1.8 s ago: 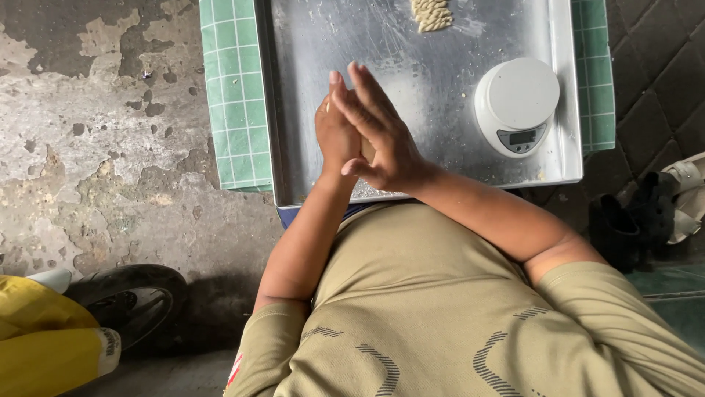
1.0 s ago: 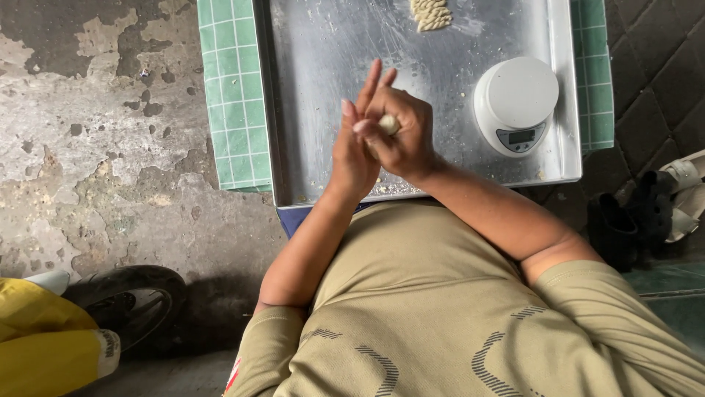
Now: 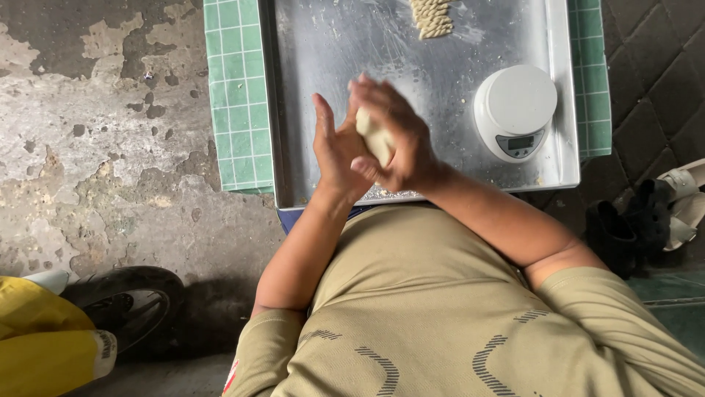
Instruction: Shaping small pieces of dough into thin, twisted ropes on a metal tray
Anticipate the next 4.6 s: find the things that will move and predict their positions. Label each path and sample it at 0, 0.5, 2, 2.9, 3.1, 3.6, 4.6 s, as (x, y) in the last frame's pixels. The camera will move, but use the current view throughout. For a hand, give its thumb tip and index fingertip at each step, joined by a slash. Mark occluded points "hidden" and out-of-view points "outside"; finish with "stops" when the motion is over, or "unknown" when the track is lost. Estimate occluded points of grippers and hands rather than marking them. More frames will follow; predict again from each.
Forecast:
large lump of pale dough: (374, 136) (379, 148) (354, 138) (314, 132) (319, 133) (349, 146) (318, 142)
small piece of pale dough: hidden hidden hidden (410, 137) (399, 131) (365, 136) (416, 152)
left hand: (315, 100)/(373, 79) (318, 107)/(385, 87) (358, 141)/(349, 136) (337, 143)/(298, 114) (321, 148)/(314, 122) (365, 154)/(352, 129) (339, 155)/(306, 109)
right hand: (354, 165)/(354, 98) (345, 150)/(367, 152) (368, 132)/(361, 133) (413, 136)/(407, 123) (402, 132)/(400, 122) (366, 144)/(364, 126) (419, 147)/(414, 139)

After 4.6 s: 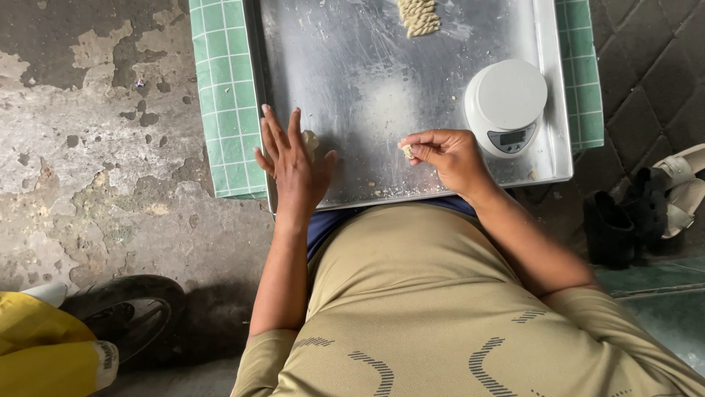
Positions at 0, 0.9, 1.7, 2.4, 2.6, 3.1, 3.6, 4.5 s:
large lump of pale dough: (308, 144) (292, 147) stops
small piece of pale dough: (408, 151) (381, 146) (388, 163) (443, 125) (510, 90) (515, 90) (515, 90) hidden
left hand: (331, 156)/(296, 112) (385, 150)/(381, 149) (391, 157)/(400, 161) (391, 160)/(401, 146) (385, 160)/(397, 151) (371, 149)/(377, 136) (372, 153)/(376, 144) (373, 156)/(375, 149)
right hand: (410, 146)/(405, 138) (389, 156)/(386, 139) (390, 163)/(382, 154) (437, 127)/(431, 118) (496, 96)/(518, 80) (474, 110)/(466, 106) (412, 166)/(402, 159) (470, 112)/(474, 98)

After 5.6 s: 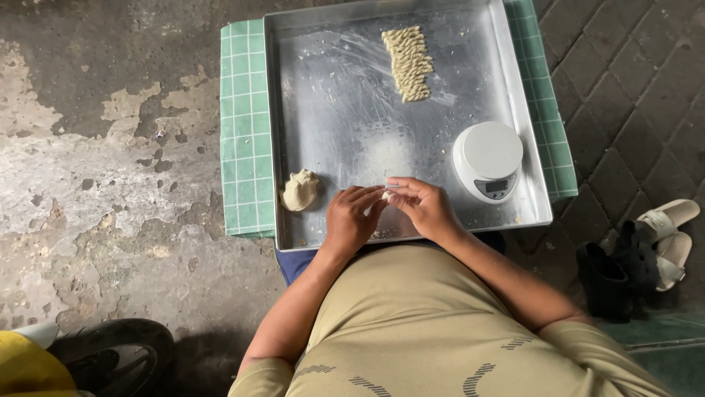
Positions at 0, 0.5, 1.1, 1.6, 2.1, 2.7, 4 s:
right hand: (388, 194)/(387, 181) (385, 192)/(382, 193) (388, 189)/(385, 198) (390, 188)/(389, 205) (384, 190)/(382, 198) (384, 188)/(382, 201) (391, 188)/(386, 182)

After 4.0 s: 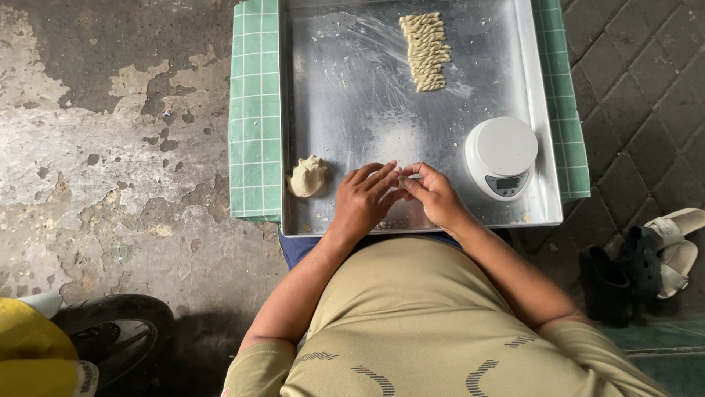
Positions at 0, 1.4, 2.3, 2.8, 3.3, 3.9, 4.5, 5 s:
left hand: (404, 189)/(399, 171) (401, 187)/(405, 179) (381, 170)/(377, 149) (377, 169)/(370, 147) (375, 168)/(368, 145) (375, 167)/(361, 142) stops
right hand: (402, 178)/(397, 172) (400, 180)/(388, 192) (380, 165)/(381, 131) (348, 135)/(362, 96) (347, 137)/(365, 96) (357, 170)/(372, 126) (358, 177)/(370, 133) (351, 149)/(359, 111)

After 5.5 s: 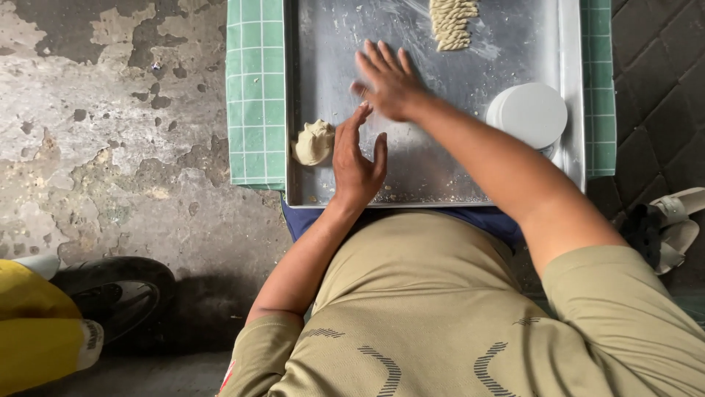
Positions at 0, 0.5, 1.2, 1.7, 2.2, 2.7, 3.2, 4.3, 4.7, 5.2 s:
small piece of pale dough: hidden hidden hidden (396, 121) (396, 128) (399, 134) (403, 133) (415, 135) stops
left hand: (379, 135)/(361, 103) (395, 136)/(390, 94) (396, 151)/(394, 107) (390, 162)/(394, 117) (394, 163)/(393, 127) (399, 164)/(394, 133) (402, 164)/(397, 133) (400, 167)/(399, 132) stops
right hand: (354, 86)/(359, 52) (401, 136)/(392, 102) (404, 155)/(400, 114) (400, 161)/(402, 125) (409, 161)/(402, 126) (407, 163)/(405, 130) (404, 161)/(410, 130) (435, 149)/(436, 123) (428, 154)/(429, 138) (428, 145)/(425, 125)

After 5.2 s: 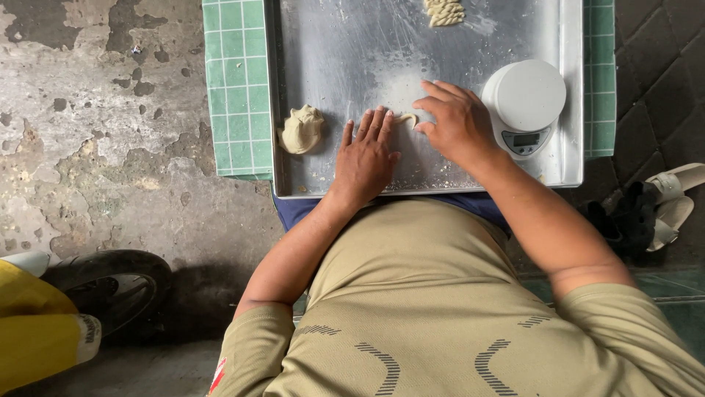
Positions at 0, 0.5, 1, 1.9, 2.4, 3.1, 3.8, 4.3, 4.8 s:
left hand: (397, 156)/(390, 115) (398, 156)/(391, 115) (391, 154)/(379, 113) (396, 158)/(389, 120) (393, 153)/(387, 117) (395, 146)/(392, 109) (392, 156)/(390, 121) (391, 154)/(389, 119) (378, 161)/(368, 127)
right hand: (422, 128)/(418, 107) (414, 117)/(419, 113) (429, 120)/(419, 110) (421, 132)/(418, 115) (406, 147)/(413, 110) (402, 148)/(415, 105) (404, 154)/(398, 120) (405, 149)/(400, 116) (431, 145)/(430, 115)

